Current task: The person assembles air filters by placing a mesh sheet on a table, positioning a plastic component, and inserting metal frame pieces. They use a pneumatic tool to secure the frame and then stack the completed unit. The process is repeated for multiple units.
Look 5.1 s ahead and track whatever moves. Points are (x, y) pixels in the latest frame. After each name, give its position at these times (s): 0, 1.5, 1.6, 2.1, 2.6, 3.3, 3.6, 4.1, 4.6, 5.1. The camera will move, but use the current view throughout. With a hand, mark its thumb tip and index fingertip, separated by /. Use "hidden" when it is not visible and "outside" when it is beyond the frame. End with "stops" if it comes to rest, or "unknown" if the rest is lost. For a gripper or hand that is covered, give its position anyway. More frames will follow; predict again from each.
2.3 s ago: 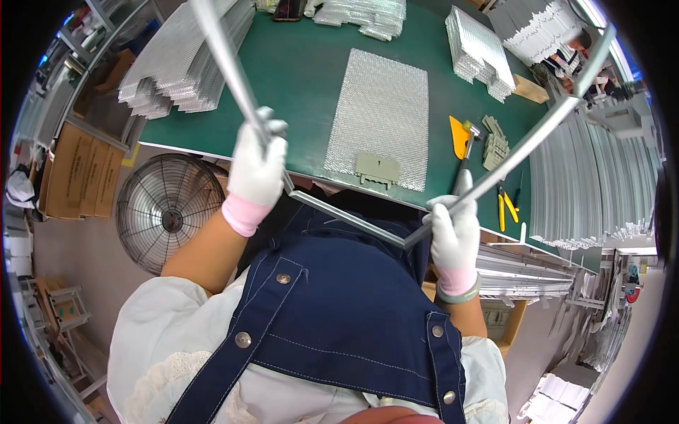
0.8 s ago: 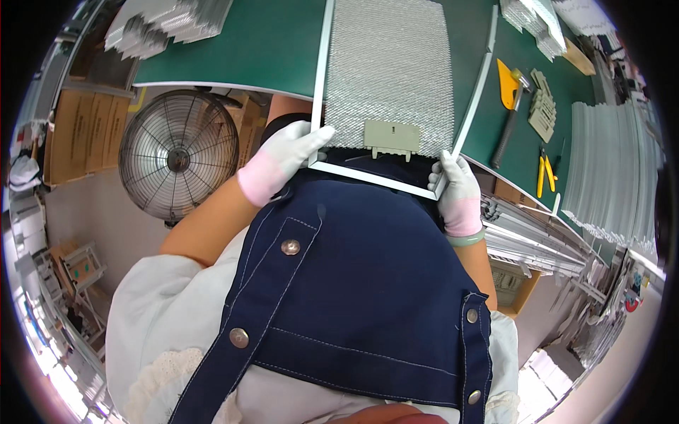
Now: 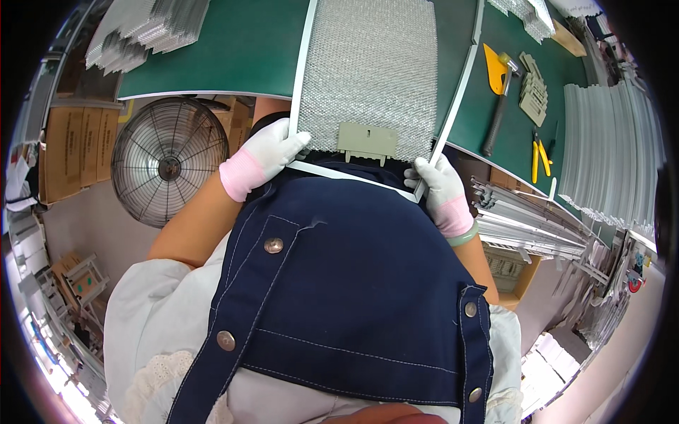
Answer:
bent aluminum frame strip: (352, 179) (334, 164) (335, 164) (359, 156) (354, 158) (358, 165) (358, 155) (355, 156) (356, 162) (353, 165)
silver mesh sheet: (370, 72) (376, 70) (376, 71) (383, 68) (380, 81) (389, 91) (387, 83) (384, 80) stops
gray-green plastic latch: (367, 141) (353, 133) (353, 135) (369, 130) (363, 138) (370, 146) (368, 136) (366, 136) (366, 140) (366, 146)
left hand: (309, 138)/(309, 142) (302, 105)/(306, 104) (303, 105)/(306, 103) (318, 103)/(317, 101) (319, 104)/(323, 102) (329, 121)/(334, 115) (330, 109)/(333, 109) (326, 112)/(331, 111) (317, 103)/(315, 111) (306, 124)/(313, 128)
right hand: (417, 158)/(415, 156) (402, 158)/(395, 156) (404, 157)/(396, 154) (426, 139)/(423, 133) (411, 142)/(402, 137) (418, 154)/(412, 149) (405, 145)/(393, 145) (406, 146)/(393, 149) (423, 147)/(410, 150) (422, 150)/(409, 142)

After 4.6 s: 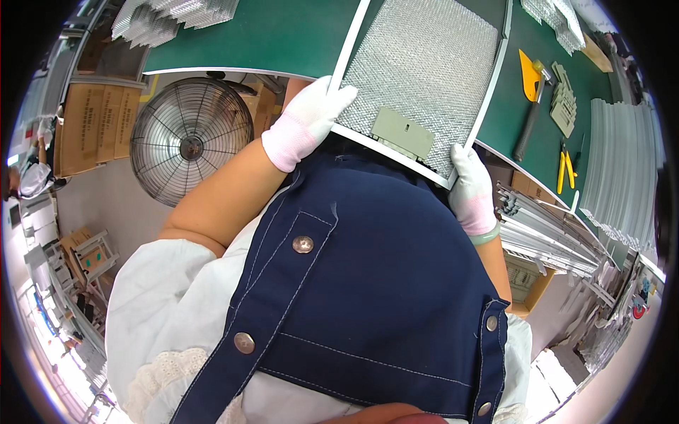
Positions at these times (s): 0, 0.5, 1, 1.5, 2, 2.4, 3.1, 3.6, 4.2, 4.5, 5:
bent aluminum frame strip: (390, 154) (387, 157) (388, 156) (389, 159) (398, 158) (398, 156) (397, 151) (399, 147) (401, 141) (397, 142) (391, 156)
silver mesh sheet: (423, 76) (420, 76) (421, 76) (422, 80) (424, 76) (423, 76) (423, 73) (424, 73) (421, 62) (418, 63) (418, 72)
left hand: (357, 90)/(353, 98) (344, 110)/(349, 115) (355, 94)/(357, 97) (354, 91)/(362, 90) (364, 100)/(373, 91) (370, 98)/(381, 94) (371, 97)/(379, 103) (376, 109)/(381, 111) (368, 101)/(377, 99) (363, 95)/(371, 94) (361, 107)/(371, 108)
right hand: (457, 146)/(444, 147) (456, 149)/(443, 140) (454, 149)/(441, 134) (451, 151)/(436, 139) (463, 141)/(452, 126) (462, 137)/(454, 127) (450, 133)/(445, 124) (448, 148)/(433, 139) (454, 138)/(445, 136) (446, 140)/(444, 139) (461, 134)/(447, 127)

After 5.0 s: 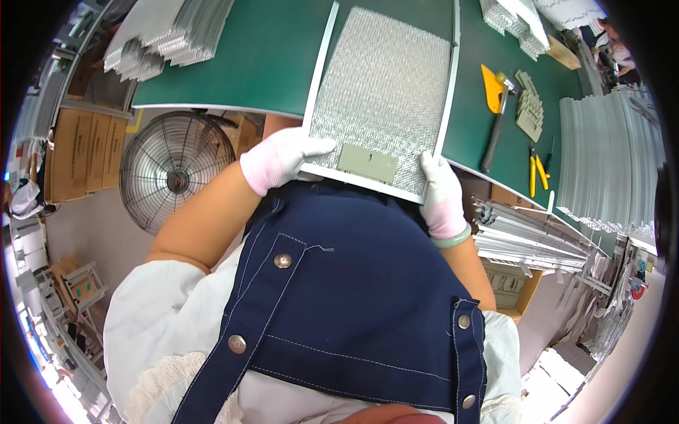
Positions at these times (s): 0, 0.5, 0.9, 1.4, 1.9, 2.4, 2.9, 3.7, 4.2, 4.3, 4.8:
bent aluminum frame strip: (363, 181) (367, 185) (370, 192) (375, 190) (350, 221) (365, 215) (366, 218) (499, 243) (497, 254) (497, 256) (495, 250)
silver mesh sheet: (383, 100) (391, 98) (393, 97) (401, 103) (383, 119) (418, 75) (434, 63) (431, 84) (383, 151) (375, 146) (379, 154)
gray-green plastic latch: (367, 163) (375, 166) (381, 174) (387, 171) (363, 208) (373, 202) (383, 204) (499, 230) (494, 238) (494, 236) (492, 227)
left hand: (331, 138)/(342, 138) (329, 114)/(338, 119) (336, 112)/(348, 117) (352, 98)/(356, 102) (328, 124)/(345, 119) (332, 119)/(341, 91) (360, 83)/(361, 60) (375, 207)/(377, 193) (443, 107)/(438, 72) (447, 113)/(430, 83) (417, 85)/(393, 59)
right hand: (427, 154)/(415, 148) (429, 158)/(418, 151) (438, 163)/(424, 153) (454, 138)/(438, 133) (439, 165)/(424, 157) (490, 123)/(476, 122) (514, 130)/(499, 121) (547, 126)/(542, 148) (483, 119)/(501, 127) (483, 122)/(504, 127) (476, 117)/(495, 126)

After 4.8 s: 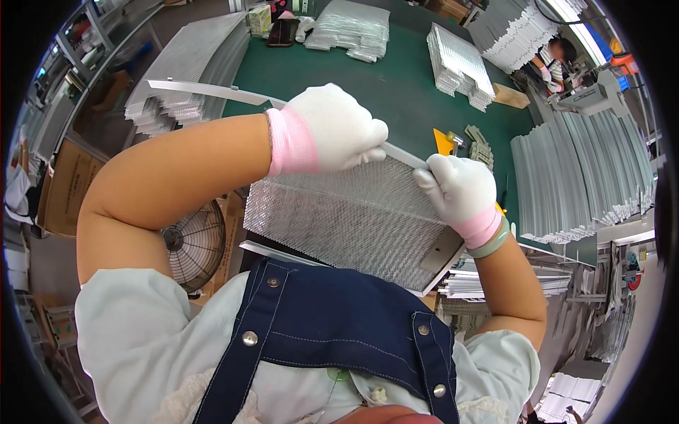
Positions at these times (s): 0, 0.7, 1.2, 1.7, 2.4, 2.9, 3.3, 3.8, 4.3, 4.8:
bent aluminum frame strip: (447, 268) (439, 272) (429, 269) (428, 265) (422, 260) (420, 245) (198, 224) (203, 227) (203, 225) (201, 218)
silver mesh sheet: (348, 210) (341, 210) (328, 211) (323, 208) (326, 197) (403, 128) (295, 195) (296, 215) stops
gray-green plastic latch: (440, 251) (433, 256) (421, 253) (418, 247) (414, 248) (423, 232) (213, 209) (222, 220) (221, 217) (219, 215)
left hand: (371, 157)/(354, 140) (346, 143)/(333, 131) (308, 138)/(292, 127) (301, 144)/(296, 134) (298, 129)/(292, 137) (361, 215)/(362, 187) (291, 136)/(276, 133) (293, 148)/(281, 144) (293, 151)/(279, 148) (309, 150)/(300, 148)
right hand: (416, 173)/(433, 177) (356, 141)/(366, 148) (335, 142)/(356, 147) (324, 141)/(348, 153) (345, 141)/(364, 151) (476, 96)/(471, 105) (388, 265)/(384, 261) (311, 142)/(329, 140) (319, 146)/(322, 143) (324, 147)/(343, 144)

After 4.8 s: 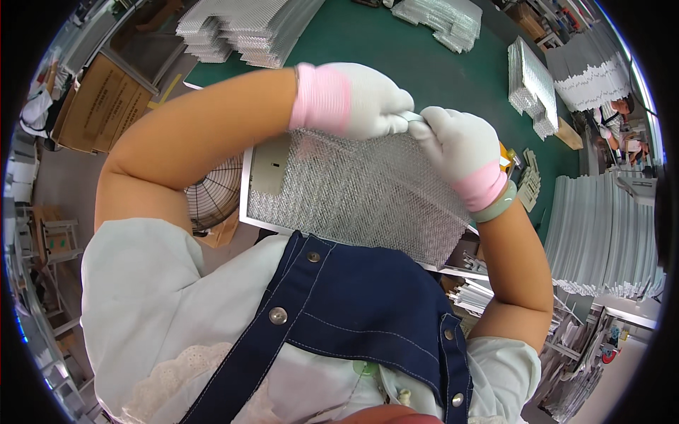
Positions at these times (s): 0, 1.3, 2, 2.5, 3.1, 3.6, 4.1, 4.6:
bent aluminum frame strip: (247, 163) (242, 164) (241, 173) (247, 167) (360, 155) (446, 184) (473, 177) (477, 179)
silver mesh sheet: (361, 189) (367, 183) (380, 188) (387, 184) (488, 146) (527, 167) (511, 149) (516, 144)
gray-green plastic latch: (269, 165) (265, 166) (262, 175) (265, 174) (368, 147) (450, 180) (476, 174) (481, 175)
left hand: (396, 125)/(384, 118) (431, 135)/(414, 128) (415, 137)/(400, 130) (406, 142)/(385, 132) (462, 94)/(443, 78) (484, 148)/(497, 131) (475, 130)/(487, 119) (475, 121)/(484, 109)
right hand: (412, 127)/(429, 130) (444, 136)/(446, 141) (442, 151)/(454, 150) (484, 156)/(483, 146) (458, 211)/(459, 189) (521, 228)/(537, 196) (528, 199)/(547, 177) (530, 187)/(540, 171)

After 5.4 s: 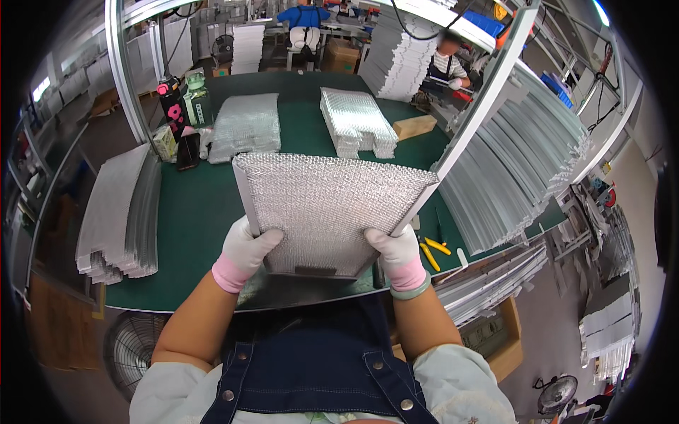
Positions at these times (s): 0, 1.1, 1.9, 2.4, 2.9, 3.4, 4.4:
bent aluminum frame strip: (313, 276) (326, 274) (308, 291) (319, 275) (313, 274) stops
silver mesh sheet: (325, 212) (347, 254) (331, 285) (321, 259) (319, 226) (325, 219) (333, 208)
left hand: (281, 232)/(285, 212) (284, 280)/(290, 262) (287, 283)/(296, 273) (285, 278)/(287, 260) (278, 275)/(282, 254) (282, 274)/(286, 257) (282, 271)/(285, 261)
right hand: (365, 230)/(365, 210) (362, 271)/(367, 245) (354, 283)/(352, 270) (354, 273)/(354, 251) unknown

